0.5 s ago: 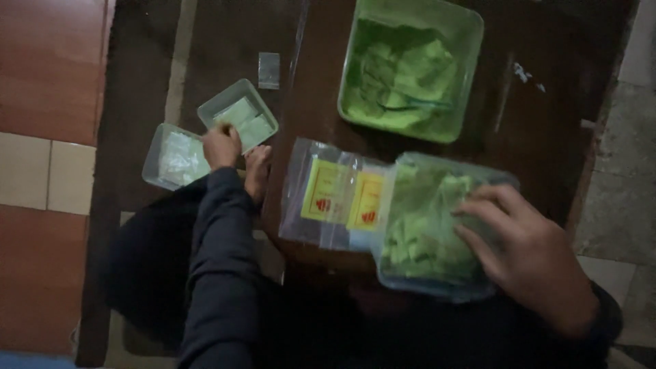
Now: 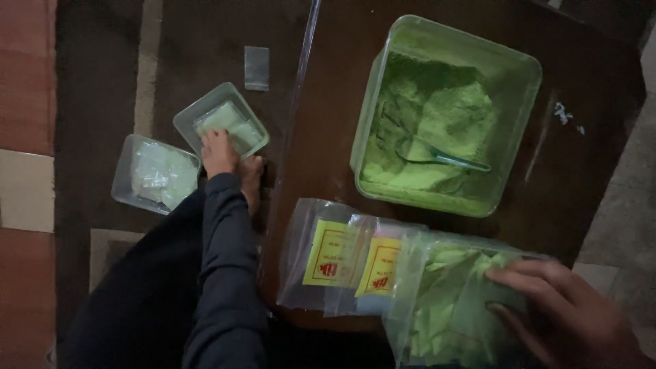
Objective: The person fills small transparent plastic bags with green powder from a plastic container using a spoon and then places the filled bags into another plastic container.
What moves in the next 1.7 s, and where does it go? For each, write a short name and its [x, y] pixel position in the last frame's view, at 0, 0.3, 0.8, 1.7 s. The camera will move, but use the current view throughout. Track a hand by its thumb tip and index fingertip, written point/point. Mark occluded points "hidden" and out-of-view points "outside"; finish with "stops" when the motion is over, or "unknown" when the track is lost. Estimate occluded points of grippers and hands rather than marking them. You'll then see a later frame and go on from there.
small transparent plastic bag: [222, 121] [225, 124] [216, 106] [514, 318]
left hand: [228, 149]/[227, 138] [227, 140]/[230, 141] [216, 107]/[202, 98] [505, 325]/[518, 287]
right hand: [497, 313]/[492, 278] [496, 315]/[492, 272] [496, 326]/[496, 287] [521, 362]/[535, 358]

